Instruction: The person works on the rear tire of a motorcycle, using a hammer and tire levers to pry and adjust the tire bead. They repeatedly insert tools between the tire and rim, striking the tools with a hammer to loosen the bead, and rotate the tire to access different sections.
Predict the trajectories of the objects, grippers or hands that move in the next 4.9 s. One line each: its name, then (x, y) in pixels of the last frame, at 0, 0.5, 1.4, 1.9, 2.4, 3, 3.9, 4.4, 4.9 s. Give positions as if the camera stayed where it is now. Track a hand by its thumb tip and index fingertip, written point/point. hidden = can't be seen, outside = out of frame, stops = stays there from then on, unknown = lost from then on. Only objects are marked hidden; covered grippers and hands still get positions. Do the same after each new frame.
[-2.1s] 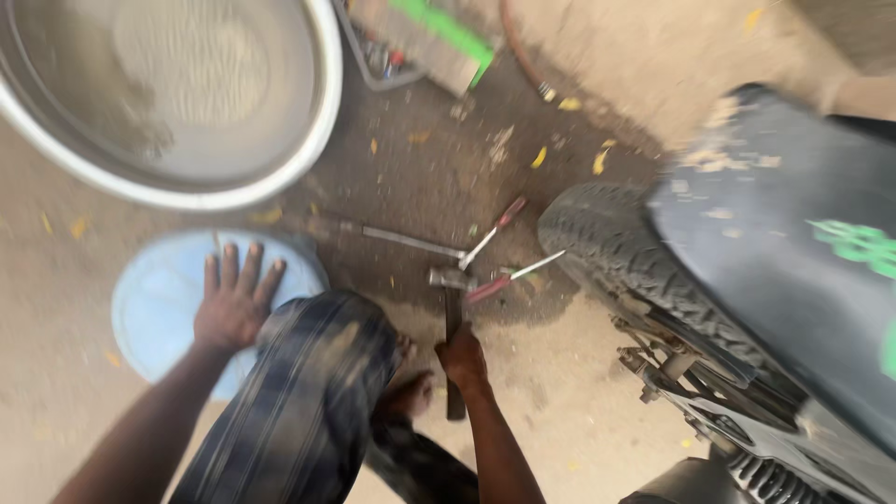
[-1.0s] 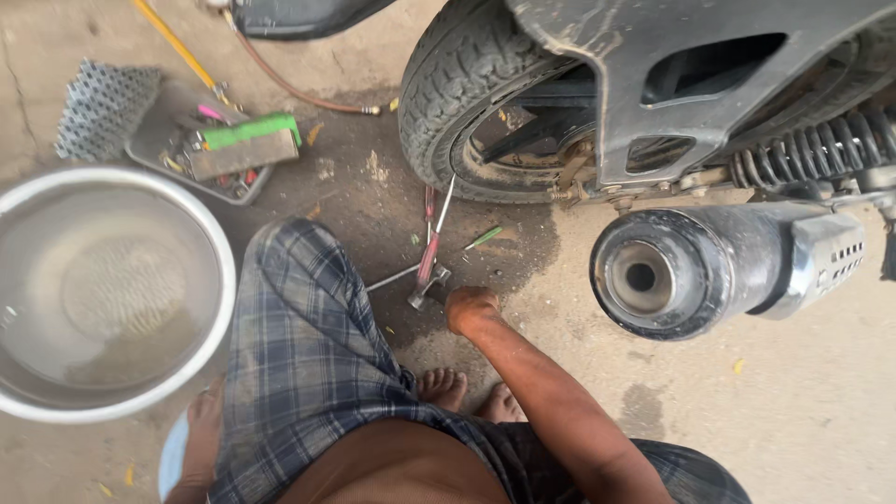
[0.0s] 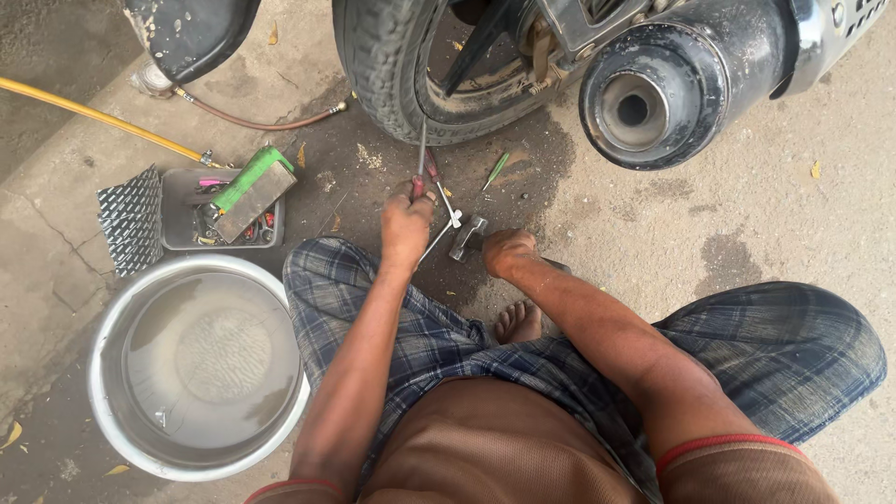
steel-headed hammer with dark handle: (504, 249) (528, 239) (507, 165) (520, 194) (531, 145) (666, 16) (546, 131) (653, 145) (585, 41)
red-handled flat screwdriver: (420, 168) (416, 151) hidden hidden hidden hidden (446, 64) (485, 46) hidden
left hand: (428, 194)/(430, 189) (451, 197)/(429, 155) (435, 102)/(431, 70) (443, 89)/(433, 70) (453, 68)/(456, 41) (491, 49)/(468, 9) (458, 66)/(464, 37) (502, 45)/(489, 15) (468, 41)/(458, 11)
right hand: (501, 265)/(505, 254) (521, 248)/(522, 242) (504, 198)/(518, 137) (516, 212)/(514, 135) (529, 182)/(535, 110) (616, 81)/outside (542, 163)/(547, 89) (618, 189)/(642, 103) (564, 103)/outside

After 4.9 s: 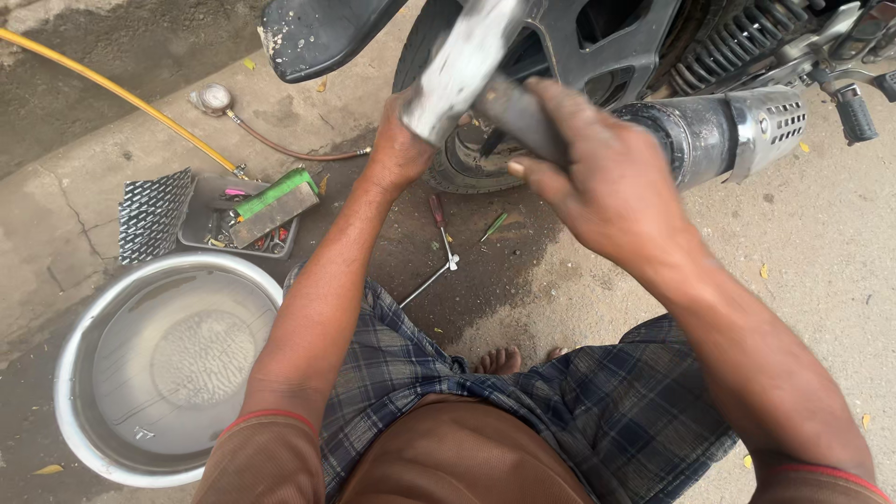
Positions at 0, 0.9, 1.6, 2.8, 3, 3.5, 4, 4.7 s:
steel-headed hammer with dark handle: (532, 123) (531, 130) (586, 209) (540, 115) (535, 103) (519, 96) (495, 94) (533, 150)
red-handled flat screwdriver: hidden hidden (429, 134) hidden hidden (435, 90) (429, 96) hidden
left hand: (458, 116)/(454, 92) (446, 114)/(444, 75) (450, 150)/(448, 117) (439, 116)/(442, 71) (455, 129)/(462, 96) (455, 109)/(459, 89) (449, 115)/(450, 95) (443, 111)/(445, 75)
right hand: (513, 166)/(540, 71) (513, 169)/(531, 86) (555, 231)/(578, 175) (523, 160)/(541, 62) (484, 148)/(539, 23) (484, 135)/(522, 7) (491, 146)/(506, 39) (522, 183)/(536, 99)

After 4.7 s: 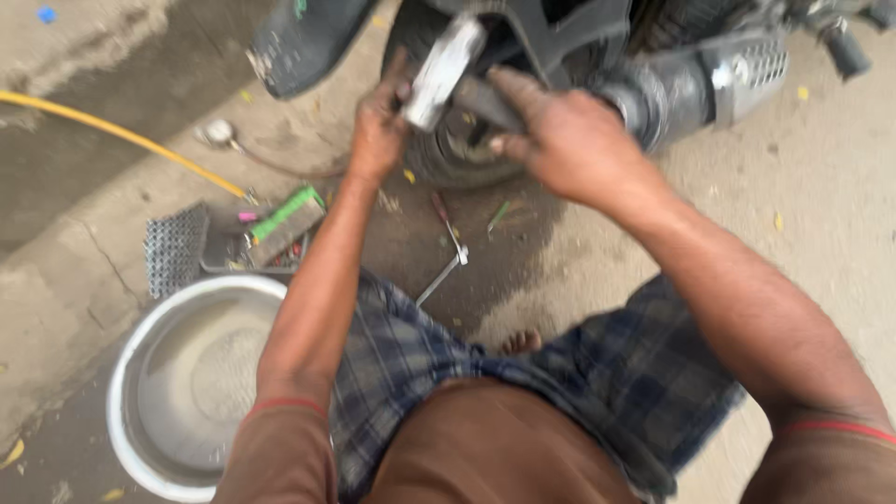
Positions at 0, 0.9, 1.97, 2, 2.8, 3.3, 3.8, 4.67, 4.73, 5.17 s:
steel-headed hammer with dark handle: (504, 112) (495, 73) (512, 107) (508, 94) (462, 120) (467, 131) (536, 236) (572, 283) stops
red-handled flat screwdriver: hidden hidden hidden hidden hidden hidden (405, 112) (413, 187) (425, 192) (416, 173)
motorcycle rear wheel with black tire: (497, 91) (497, 91) (497, 91) (497, 91) (497, 91) (497, 91) (497, 91) (485, 95) (485, 91) (477, 85)
left hand: (422, 97)/(419, 62) (446, 88)/(436, 66) (421, 99)/(419, 61) (422, 97)/(425, 70) (426, 124)/(423, 87) (420, 119)/(420, 94) (420, 130)/(413, 88) (442, 94)/(416, 50) (449, 86)/(421, 48) (424, 80)/(391, 36)
right hand: (498, 145)/(499, 63) (477, 120)/(477, 22) (484, 144)/(475, 51) (486, 143)/(477, 43) (476, 159)/(462, 84) (452, 162)/(450, 80) (523, 258)/(515, 240) (396, 190)/(398, 189) (395, 209)/(401, 202) (404, 168)/(408, 177)

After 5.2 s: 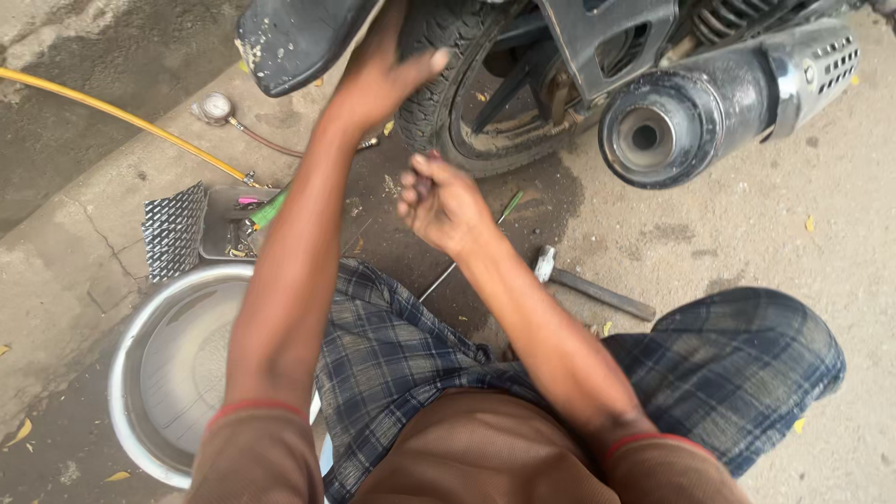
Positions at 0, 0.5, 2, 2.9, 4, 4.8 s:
steel-headed hammer with dark handle: (588, 288) (588, 288) (580, 290) (524, 237) (540, 255) (505, 214)
red-handled flat screwdriver: (428, 165) (428, 173) (207, 375) hidden (443, 180) hidden
left hand: (442, 66)/(406, 11) (427, 257)/(381, 195) (180, 367)/(174, 367) (476, 194)/(466, 174) (448, 178)/(445, 162) (431, 115)/(438, 107)
right hand: (415, 160)/(419, 170) (429, 195)/(424, 197) (565, 280)/(581, 275) (510, 238)/(524, 232) (523, 267)/(530, 221) (487, 231)/(489, 166)

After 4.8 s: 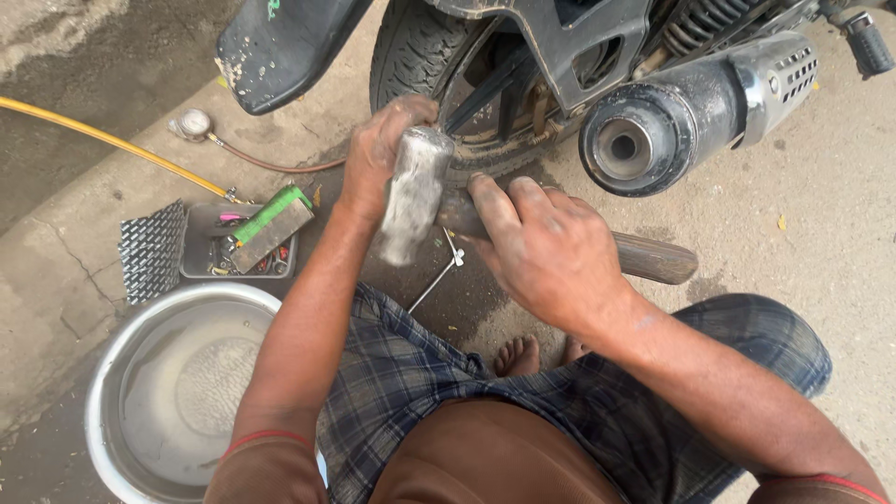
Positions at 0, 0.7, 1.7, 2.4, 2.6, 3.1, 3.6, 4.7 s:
steel-headed hammer with dark handle: (511, 227) (494, 165) (477, 156) (486, 124) (448, 160) (483, 198) (480, 203) (579, 246)
left hand: (421, 129)/(427, 121) (424, 143)/(424, 119) (436, 119)/(422, 94) (428, 121)/(419, 105) (418, 133)/(409, 116) (391, 150)/(385, 122) (386, 141)/(379, 116) (399, 141)/(400, 131)
right hand: (481, 241)/(483, 178) (462, 171)/(479, 101) (453, 163)/(462, 105) (473, 157)/(495, 100) (434, 176)/(432, 109) (395, 192)/(396, 132) (377, 189)/(365, 126) (556, 255)/(552, 246)

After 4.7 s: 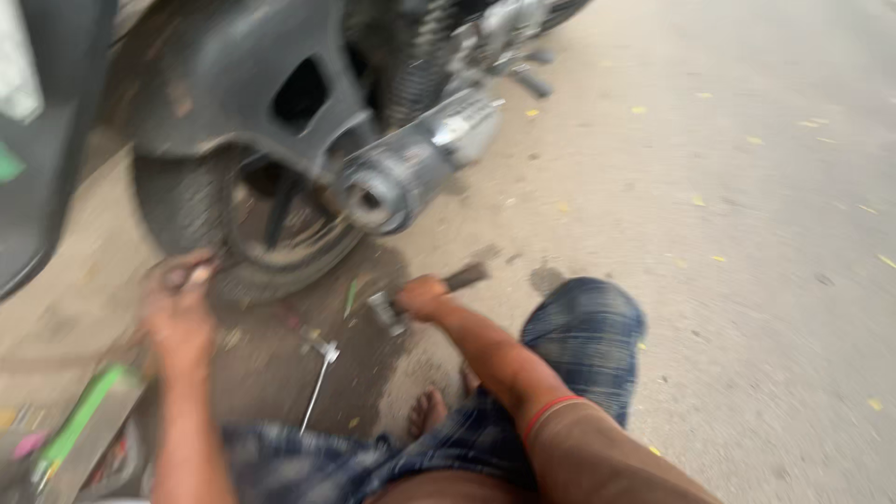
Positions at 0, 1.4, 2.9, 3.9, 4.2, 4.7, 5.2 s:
red-handled flat screwdriver: hidden (232, 290) (166, 266) (270, 358) (295, 379) stops
left hand: (201, 276)/(200, 267) (262, 333)/(223, 307) (168, 286)/(149, 286) (290, 335)/(242, 334) (244, 192)/(136, 152) (231, 223)/(121, 183) (241, 251)/(125, 226)
right hand: (411, 311)/(405, 305) (232, 287)/(236, 305) (209, 264)/(234, 217) (273, 239)/(275, 232) (209, 223)/(222, 187) (222, 222)/(230, 191) (228, 272)/(239, 232)

